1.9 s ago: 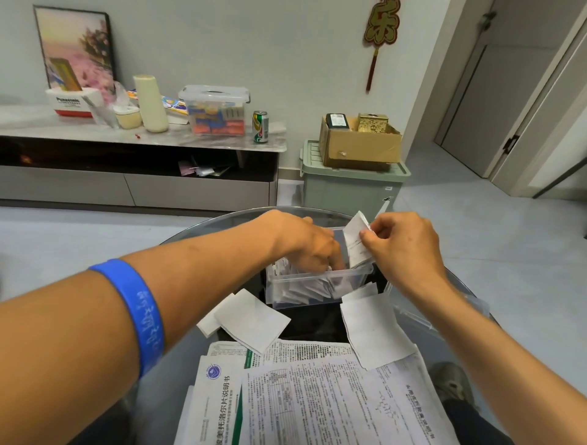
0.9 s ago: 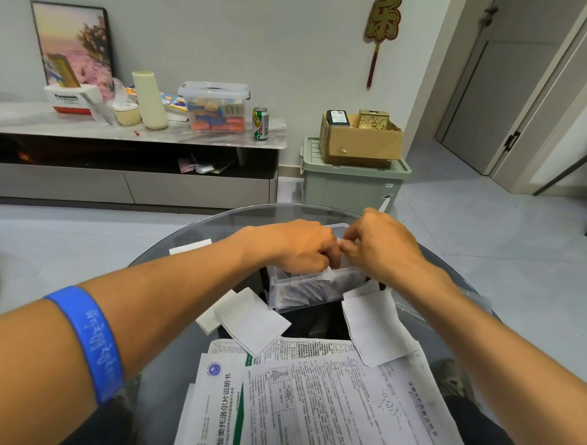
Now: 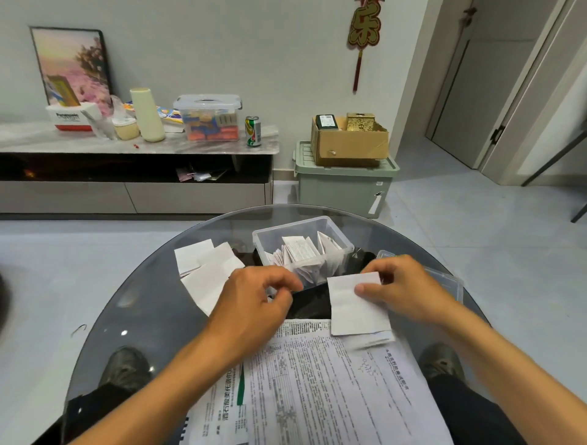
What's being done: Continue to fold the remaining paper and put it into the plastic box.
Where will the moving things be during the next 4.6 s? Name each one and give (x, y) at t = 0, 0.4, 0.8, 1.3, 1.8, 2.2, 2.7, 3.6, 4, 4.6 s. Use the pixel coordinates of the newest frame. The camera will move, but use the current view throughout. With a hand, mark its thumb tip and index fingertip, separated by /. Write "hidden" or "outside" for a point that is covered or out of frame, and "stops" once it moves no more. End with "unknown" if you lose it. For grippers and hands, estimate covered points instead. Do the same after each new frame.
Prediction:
folded white paper: (358, 304) (331, 296) (324, 284) (316, 290) (318, 279) (350, 255) (373, 240) (322, 220) (325, 234) hidden
folded white paper with blue logo: (367, 340) (367, 340) (367, 340) (367, 340) (367, 340) (367, 340) (367, 340) (367, 340) (367, 340) (316, 317)
left hand: (290, 282)/(309, 283) (316, 298)/(312, 270) (304, 283)/(308, 279) (286, 286)/(305, 281) (308, 280)/(313, 282) (315, 254)/(323, 256) (324, 249)/(334, 234) (314, 247)/(323, 246) (314, 245)/(318, 247) (280, 269)/(290, 266)
right hand: (355, 289)/(359, 284) (335, 275)/(332, 267) (333, 276)/(324, 269) (341, 287)/(326, 290) (323, 282)/(319, 282) (359, 247)/(352, 253) (382, 236)/(379, 242) (327, 215)/(334, 222) (330, 234)/(330, 232) (314, 306)/(341, 313)

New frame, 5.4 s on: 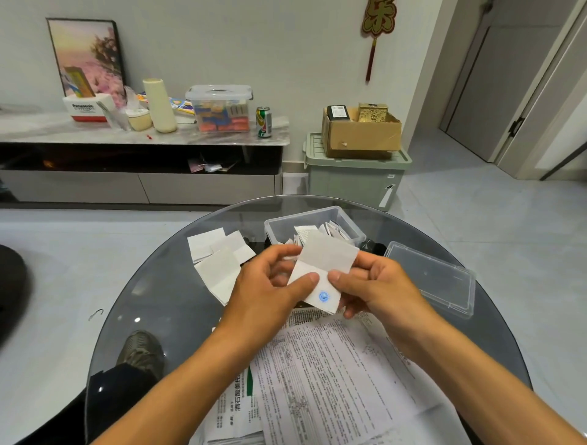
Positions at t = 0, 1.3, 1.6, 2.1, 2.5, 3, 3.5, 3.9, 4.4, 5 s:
folded white paper with blue logo: (323, 271) (360, 202) (350, 212) (352, 211) (357, 209) (348, 213) (374, 206) (348, 207) (341, 232) hidden
left hand: (311, 276)/(307, 258) (317, 228)/(343, 234) (321, 229)/(343, 236) (329, 239)/(340, 243) (325, 234)/(347, 238) (330, 236)/(341, 238) (326, 230)/(340, 238) (321, 229)/(338, 238) (318, 228)/(339, 232) (249, 271)/(249, 253)
right hand: (331, 276)/(324, 262) (361, 180)/(365, 193) (347, 183)/(355, 194) (351, 182)/(356, 196) (360, 182)/(362, 193) (350, 189)/(354, 199) (367, 180)/(366, 203) (351, 207)/(352, 192) (340, 222)/(345, 229) (350, 240)/(348, 245)

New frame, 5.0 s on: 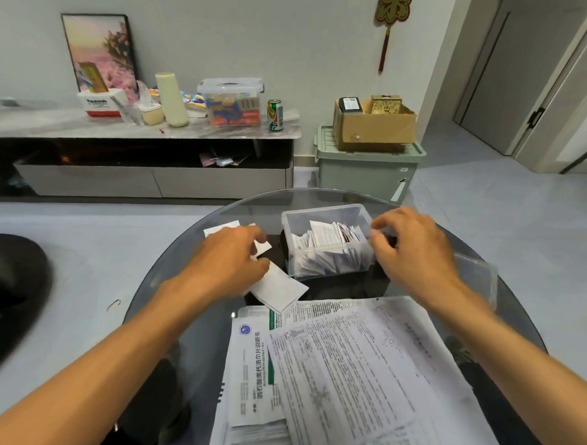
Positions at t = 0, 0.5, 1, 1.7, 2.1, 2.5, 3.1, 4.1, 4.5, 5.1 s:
white leaflet with black print: (341, 376) (331, 382) (356, 255) (334, 271) (332, 284) (347, 277) (350, 279) (393, 213) (381, 215) (359, 233)
folded white paper: (278, 287) (300, 300) (295, 293) stops
left hand: (267, 262)/(267, 245) (296, 281)/(297, 265) (274, 203)/(304, 226) (307, 252)/(311, 248) (284, 248)/(307, 245) (327, 254)/(345, 262) (334, 276)/(342, 278) (338, 222)/(364, 234) (339, 227)/(360, 240) (324, 221)/(349, 228)
right hand: (370, 233)/(367, 237) outside/(320, 326) (389, 261)/(375, 256) (377, 273)/(365, 261) (399, 258)/(382, 264) (364, 277)/(363, 244) (371, 268)/(359, 263) (405, 202)/(403, 206) (389, 199)/(391, 206) (355, 227)/(357, 228)

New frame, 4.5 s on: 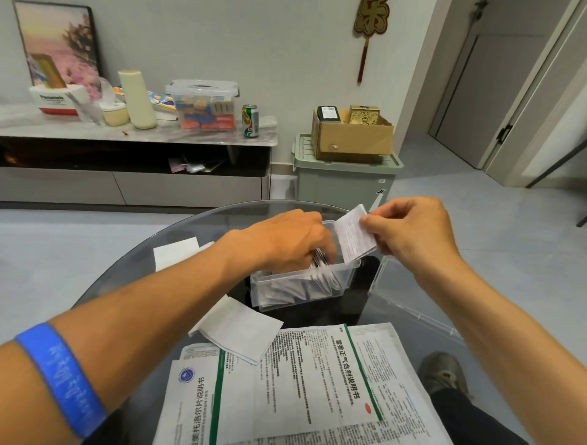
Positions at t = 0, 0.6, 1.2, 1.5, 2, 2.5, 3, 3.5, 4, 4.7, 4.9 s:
white leaflet with black print: (355, 234) (330, 253) hidden hidden hidden hidden hidden hidden hidden hidden hidden
folded white paper: (241, 328) (241, 328) (246, 344) (249, 338) (298, 328) (290, 338) (311, 309) (376, 231) (369, 226) hidden hidden
left hand: (308, 248)/(332, 262) (289, 242)/(319, 250) (244, 351)/(247, 336) (241, 328)/(232, 340) (291, 314)/(295, 331) (267, 323)/(282, 323) (290, 321)/(290, 308) (302, 239)/(346, 243) (301, 243)/(335, 255) (296, 242)/(324, 248) (293, 277)/(308, 278)
right hand: (363, 218)/(365, 226) (327, 248)/(329, 249) (298, 343)/(296, 351) (301, 355)/(296, 358) (281, 337)/(274, 311) (320, 326)/(304, 322) (332, 304)/(322, 308) (391, 231)/(386, 233) (386, 221)/(384, 225) (334, 241)/(335, 236) (333, 237)/(332, 246)

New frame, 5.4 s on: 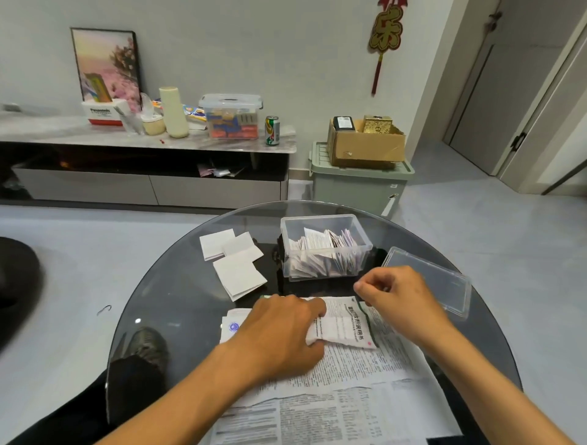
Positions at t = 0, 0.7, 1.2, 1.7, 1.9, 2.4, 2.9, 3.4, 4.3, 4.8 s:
leaflet with green stripes: (334, 322) (325, 283) (328, 282) (335, 293) (328, 286) (330, 273) (385, 216) (391, 223) hidden hidden
left hand: (319, 330)/(321, 314) (302, 267)/(285, 249) (311, 274)/(310, 271) (325, 291)/(320, 269) (313, 286)/(313, 278) (319, 286)/(312, 278) (339, 224)/(357, 229) (348, 236)/(352, 248) (282, 235)/(294, 236) (242, 277)/(250, 273)
right hand: (354, 280)/(353, 292) (345, 274)/(357, 259) (345, 282)/(345, 277) (341, 270)/(329, 274) (343, 261)/(321, 279) (331, 287)/(329, 287) (393, 220)/(392, 224) (398, 222)/(400, 227) (349, 233)/(348, 242) (319, 302)/(321, 312)

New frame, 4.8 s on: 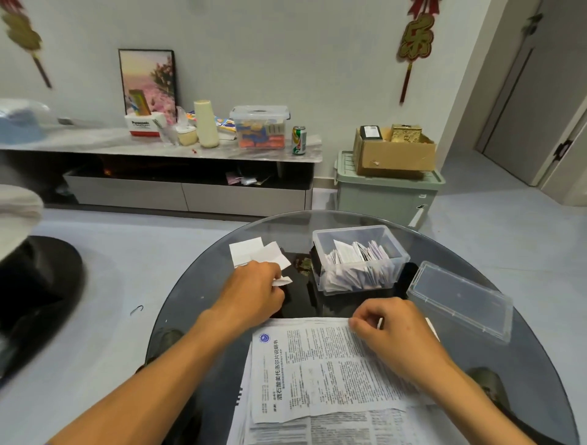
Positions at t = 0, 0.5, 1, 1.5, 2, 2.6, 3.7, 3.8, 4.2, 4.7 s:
folded white paper: (278, 280) (347, 296) (351, 273) (437, 235) (433, 234) (401, 231) hidden hidden hidden hidden
small folded white paper: (271, 256) (271, 256) (271, 256) (271, 256) (271, 256) (271, 256) (278, 262) (283, 263) (282, 261) (318, 252)
left hand: (271, 286)/(278, 283) (334, 288)/(332, 288) (344, 291)/(346, 292) (367, 242)/(381, 242) (379, 247)/(378, 260) (378, 246)/(377, 261) (280, 270)/(276, 247) (279, 267)/(279, 254) (270, 261)/(276, 257) (320, 247)/(314, 250)
right hand: (348, 316)/(349, 327) (343, 296)/(336, 288) (337, 286)/(334, 282) (432, 238)/(427, 239) (434, 241)/(430, 238) (406, 228)/(407, 236) (353, 296)/(355, 303) (352, 298)/(353, 305) (347, 301)/(347, 308) (335, 282)/(330, 289)

